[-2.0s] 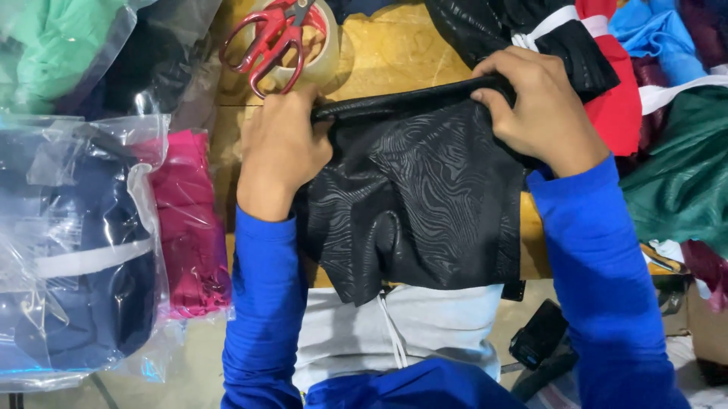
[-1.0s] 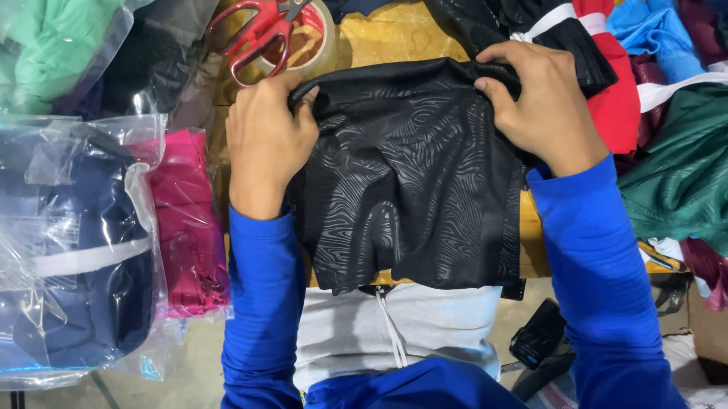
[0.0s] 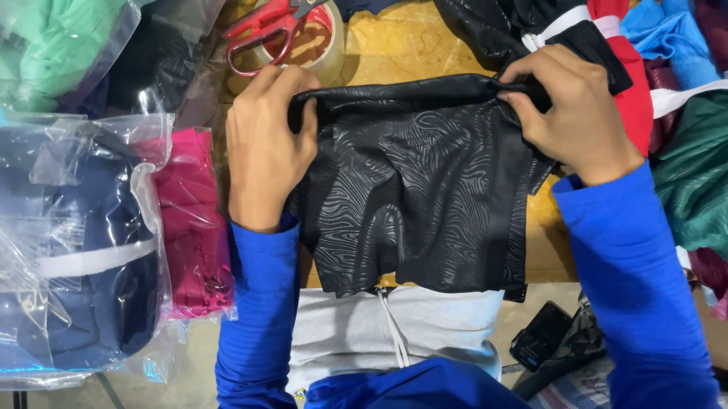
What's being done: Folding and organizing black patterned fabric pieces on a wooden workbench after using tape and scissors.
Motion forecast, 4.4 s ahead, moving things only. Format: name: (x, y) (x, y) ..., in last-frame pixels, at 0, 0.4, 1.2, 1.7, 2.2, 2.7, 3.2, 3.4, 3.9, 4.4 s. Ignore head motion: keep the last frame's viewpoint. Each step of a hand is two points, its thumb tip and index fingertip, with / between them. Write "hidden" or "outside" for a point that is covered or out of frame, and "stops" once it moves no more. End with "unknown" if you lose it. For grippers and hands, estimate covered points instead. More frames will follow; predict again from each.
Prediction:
black patterned fabric piece: (415, 182) (414, 187) (415, 194) (414, 196) (414, 197) (414, 190) (415, 162) (416, 170) (418, 156) (437, 236)
left hand: (304, 108)/(314, 88) (279, 118)/(296, 97) (288, 143)/(306, 132) (312, 113)/(299, 119) (308, 127)/(311, 111) (289, 115)/(303, 93) (296, 93)/(304, 88) (320, 101)/(329, 94) (308, 91)/(321, 83) (385, 203)/(394, 191)
right hand: (506, 89)/(508, 82) (525, 86)/(523, 83) (513, 119)/(497, 103) (494, 112)/(497, 113) (474, 125)/(475, 93) (490, 104)/(489, 99) (518, 89)/(511, 88) (501, 108)/(497, 100) (530, 82)/(525, 79) (510, 193)/(490, 190)

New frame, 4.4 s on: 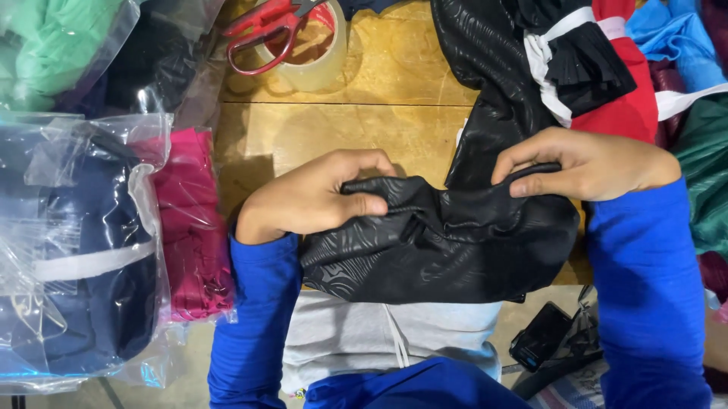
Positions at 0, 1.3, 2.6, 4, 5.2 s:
black patterned fabric piece: (438, 239) (404, 150) (405, 147) (399, 131) (423, 216)
left hand: (386, 206)/(395, 193) (328, 256)/(328, 236) (339, 233)/(360, 211) (338, 179)/(338, 178) (348, 167)/(337, 150)
right hand: (512, 196)/(492, 193) (507, 208)/(503, 205) (511, 223)/(495, 204) (505, 167)/(504, 166) (497, 160)/(493, 137)

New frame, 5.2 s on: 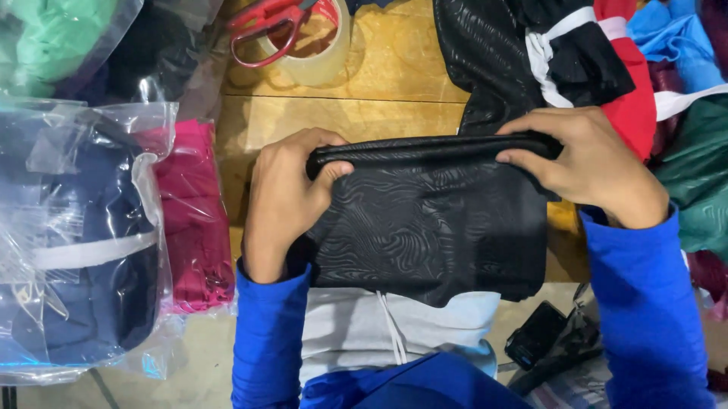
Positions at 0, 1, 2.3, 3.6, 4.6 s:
black patterned fabric piece: (427, 214) (425, 224) (429, 233) (422, 172) (422, 165)
left hand: (353, 163)/(343, 146) (310, 197)/(327, 182) (347, 181)/(342, 173) (349, 221)/(350, 206) (375, 227)/(363, 207)
right hand: (501, 159)/(497, 136) (511, 169)/(519, 174) (503, 175)/(507, 160) (519, 225)/(512, 207) (505, 210)/(505, 201)

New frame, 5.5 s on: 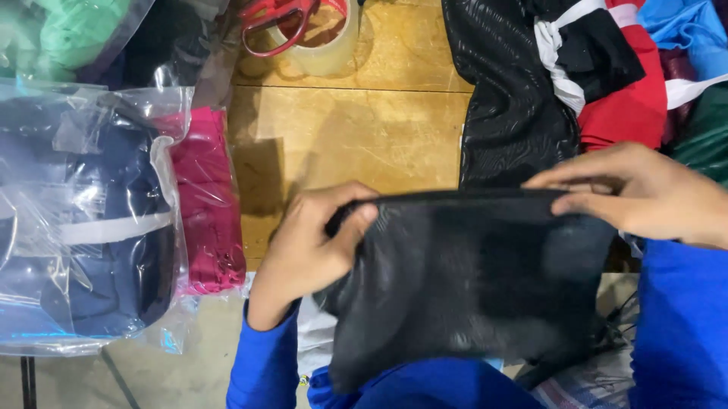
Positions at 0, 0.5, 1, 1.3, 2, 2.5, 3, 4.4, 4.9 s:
black patterned fabric piece: (461, 273) (428, 189) (428, 182) (425, 183) (427, 194) (426, 190) (434, 149) (418, 148) (418, 139)
left hand: (375, 211)/(380, 214) (352, 142)/(346, 125) (317, 145)/(336, 128) (320, 159)/(332, 145) (363, 161)/(352, 137) (356, 153)/(345, 143) (340, 187)/(341, 181) (375, 206)/(360, 175) (358, 167)/(347, 156)
right hand: (556, 212)/(527, 190) (508, 138)/(500, 117) (510, 134)/(508, 123) (512, 144)/(503, 137) (495, 154)/(496, 124) (508, 151)/(512, 135) (526, 182)/(535, 177) (487, 183)/(484, 163) (500, 150)/(497, 136)

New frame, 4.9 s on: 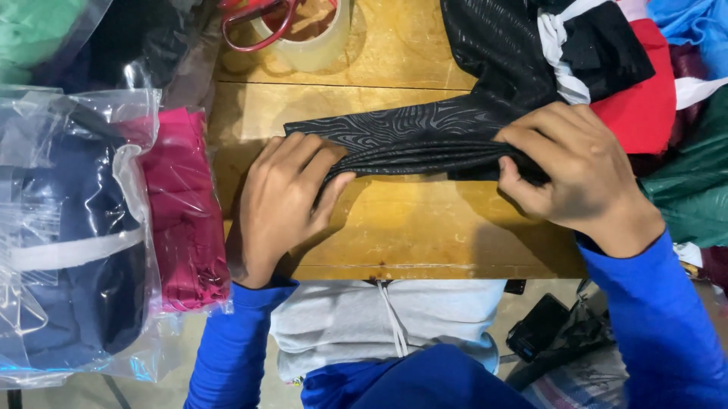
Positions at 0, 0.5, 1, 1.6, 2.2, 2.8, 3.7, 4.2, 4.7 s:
black patterned fabric piece: (419, 142) (435, 213) (425, 197) (420, 209) (420, 213) (423, 217) (420, 220) (418, 223) (417, 227)
left hand: (355, 173)/(343, 159) (360, 187)/(369, 160) (354, 179)/(346, 157) (341, 195)/(350, 192) (362, 206)/(354, 194) (375, 205)/(364, 174) (346, 208)/(359, 190) (372, 218)/(368, 189) (370, 210)/(371, 189)
right hand: (505, 153)/(502, 139) (515, 181)/(494, 165) (504, 172)/(498, 146) (511, 187)/(510, 186) (500, 203)/(504, 203) (488, 202)/(484, 167) (484, 201)/(464, 166) (478, 203)/(462, 177) (466, 203)/(463, 187)

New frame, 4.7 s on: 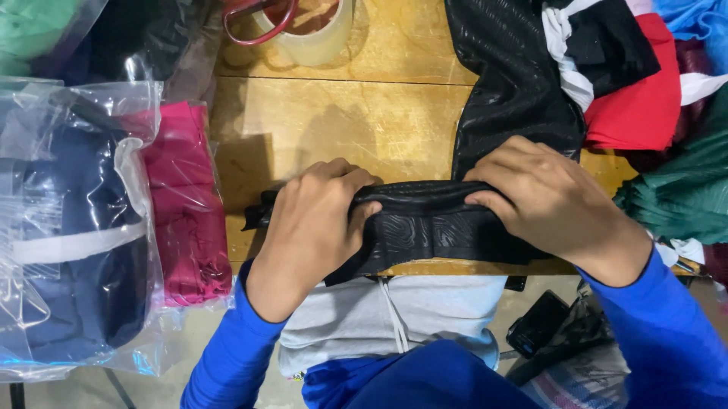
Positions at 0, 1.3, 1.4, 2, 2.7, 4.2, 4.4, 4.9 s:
black patterned fabric piece: (419, 222) (439, 109) (428, 158) (422, 173) (422, 168) (415, 152) (414, 149) (440, 217)
left hand: (372, 205)/(373, 184) (336, 147)/(382, 143) (333, 185)/(372, 171) (377, 208)/(364, 181) (332, 203)/(369, 187) (355, 166)/(360, 143) (352, 156)/(361, 137) (375, 200)/(399, 178)
right hand: (468, 198)/(465, 181) (540, 137)/(535, 134) (511, 158)/(490, 166) (500, 193)/(484, 172) (495, 170)/(496, 174) (452, 182)/(474, 134) (469, 160)/(476, 134) (519, 210)/(492, 184)

